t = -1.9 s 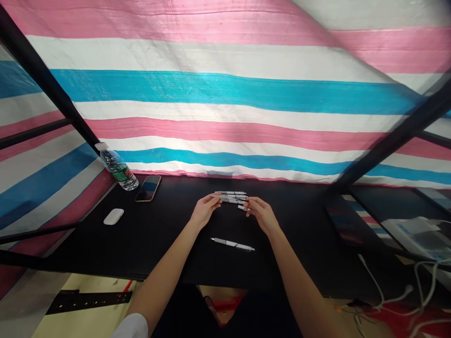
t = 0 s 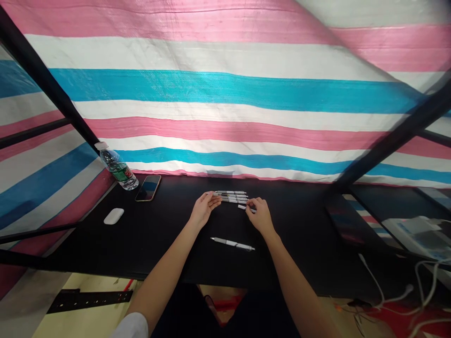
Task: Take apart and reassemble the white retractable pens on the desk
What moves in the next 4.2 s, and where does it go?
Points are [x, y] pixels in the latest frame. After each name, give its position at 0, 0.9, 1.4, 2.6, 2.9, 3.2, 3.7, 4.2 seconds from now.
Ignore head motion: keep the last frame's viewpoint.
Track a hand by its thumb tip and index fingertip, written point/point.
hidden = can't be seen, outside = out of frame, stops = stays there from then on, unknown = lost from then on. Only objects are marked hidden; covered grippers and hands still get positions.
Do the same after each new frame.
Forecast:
white retractable pen: [246, 208] [251, 204] [248, 198] [236, 206] [237, 204] [239, 202] stops
left hand: [214, 190]/[214, 193] [214, 191]/[215, 194] [214, 191]/[216, 194] [223, 197]/[223, 199] [225, 199]/[224, 204] [226, 199]/[223, 209] [224, 196]/[225, 204] [223, 196]/[224, 203]
right hand: [249, 206]/[246, 205] [251, 197]/[247, 199] [248, 202]/[249, 200] [238, 208]/[234, 204] [243, 204]/[242, 204] [247, 200]/[242, 199] stops

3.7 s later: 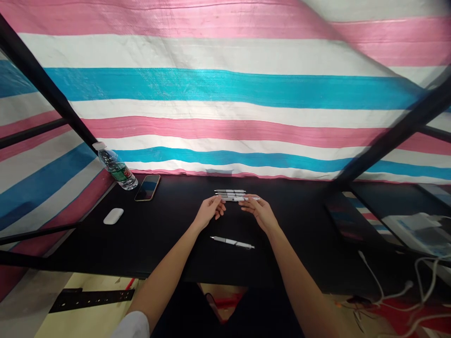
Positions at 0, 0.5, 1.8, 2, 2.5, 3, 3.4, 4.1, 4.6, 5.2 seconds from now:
white retractable pen: [238, 199] [237, 199] [238, 200] [238, 199] [255, 208] [258, 203] [258, 203] [236, 205] stops
left hand: [223, 195]/[225, 203] [222, 195]/[223, 202] [223, 199]/[223, 207] [225, 201]/[225, 206] [221, 198]/[223, 203] [221, 202]/[223, 206] [223, 204]/[224, 209] [227, 207]/[227, 206] [221, 206]/[223, 206] [217, 204]/[219, 203]
right hand: [248, 197]/[244, 197] [249, 198]/[245, 197] [248, 197]/[244, 197] [249, 197]/[246, 197] [262, 190]/[260, 197] [281, 192]/[278, 203] [283, 192]/[278, 203] [246, 198]/[246, 198] [247, 205]/[247, 205] [248, 207]/[247, 205]

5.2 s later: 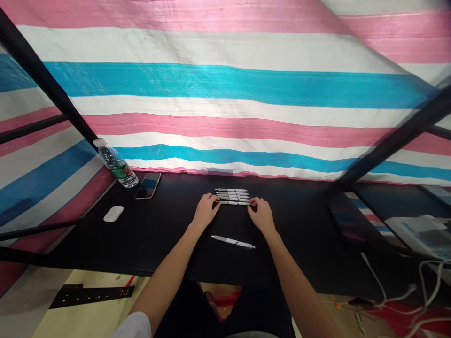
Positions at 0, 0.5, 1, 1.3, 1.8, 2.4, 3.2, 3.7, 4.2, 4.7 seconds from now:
white retractable pen: [233, 242] [233, 242] [234, 225] [233, 211] [233, 210] [233, 209] [234, 209] stops
left hand: [218, 203]/[220, 201] [221, 201]/[219, 207] [223, 201]/[220, 209] [232, 212]/[233, 212] [229, 208]/[228, 211] [228, 205]/[226, 213] [229, 208]/[229, 213] [231, 212]/[230, 211] stops
right hand: [249, 206]/[249, 204] [237, 211]/[242, 215] [229, 224]/[230, 225] [235, 211]/[233, 212] stops

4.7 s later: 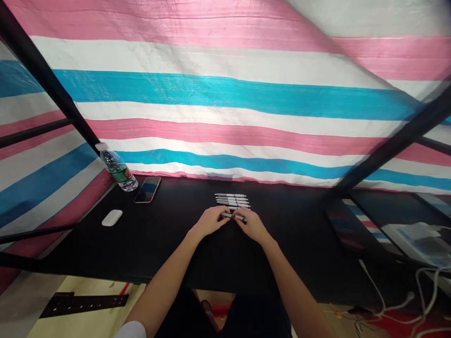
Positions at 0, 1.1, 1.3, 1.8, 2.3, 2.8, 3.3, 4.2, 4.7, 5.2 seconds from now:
white retractable pen: [236, 216] [247, 214] [246, 215] [243, 217] [249, 214] [255, 208] [257, 201] [261, 205] [258, 207] [255, 207]
gray pen grip section: hidden [220, 212] [220, 212] [220, 215] [220, 214] [221, 217] [218, 210] [215, 201] stops
left hand: [229, 218]/[230, 216] [221, 213]/[222, 212] [224, 211]/[225, 209] [227, 214]/[228, 217] [228, 214]/[227, 217] [228, 221]/[228, 222] [223, 211]/[224, 211] [214, 193]/[219, 194] [219, 197]/[220, 198] [219, 197]/[221, 199]
right hand: [236, 217]/[232, 217] [245, 213]/[241, 213] [242, 214]/[238, 214] [239, 216]/[234, 217] [243, 211]/[240, 214] [250, 206]/[246, 205] [255, 202]/[252, 196] [264, 198]/[257, 194] [255, 201]/[255, 197] [254, 200]/[252, 201]

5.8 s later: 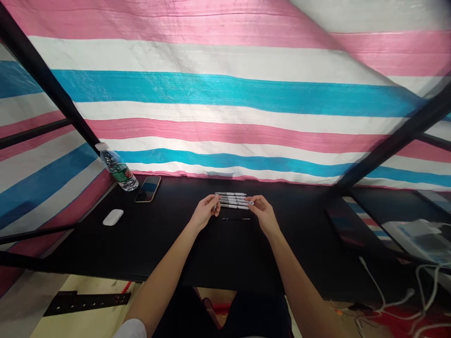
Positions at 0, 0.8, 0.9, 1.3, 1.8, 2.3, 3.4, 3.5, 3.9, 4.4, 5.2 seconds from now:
white retractable pen: [252, 203] [253, 204] [252, 204] [256, 203] [251, 204] [243, 211] stops
gray pen grip section: [216, 204] [218, 200] [218, 200] [216, 198] [218, 203] [218, 209] [220, 214] stops
thin ink refill: [236, 219] [236, 219] [236, 219] [236, 219] [236, 219] [236, 219] [232, 213] [233, 211] [233, 205] [233, 198] [235, 200]
left hand: [219, 196]/[222, 198] [223, 201]/[223, 199] [222, 201]/[223, 199] [219, 196]/[221, 192] [224, 206]/[220, 202] [219, 209]/[220, 208] [227, 212]/[226, 214] [228, 210]/[227, 212] [228, 206]/[227, 205] [219, 196]/[220, 202] [223, 202]/[222, 200]
right hand: [247, 203]/[252, 203] [253, 199]/[251, 196] [252, 199]/[251, 196] [257, 197]/[251, 194] [247, 204]/[247, 200] [245, 211]/[243, 212] [239, 214]/[238, 216] [239, 211]/[238, 213] [244, 205]/[239, 205] [258, 196]/[253, 197] [258, 195]/[249, 198]

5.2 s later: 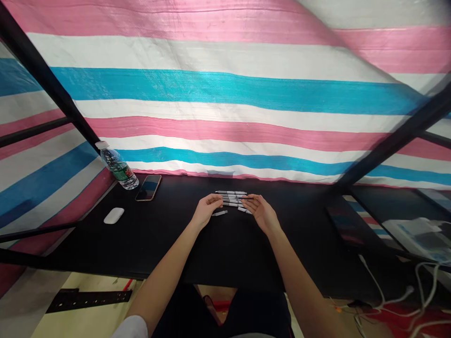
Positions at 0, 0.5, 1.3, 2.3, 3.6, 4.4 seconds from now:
gray pen grip section: [220, 213] [220, 213] [220, 213] [220, 213] [217, 199] [220, 200]
right hand: [259, 193]/[249, 196] [254, 195]/[246, 197] [256, 195]/[246, 197] [251, 197]/[240, 198] [259, 193]/[249, 195] [258, 194]/[248, 196]

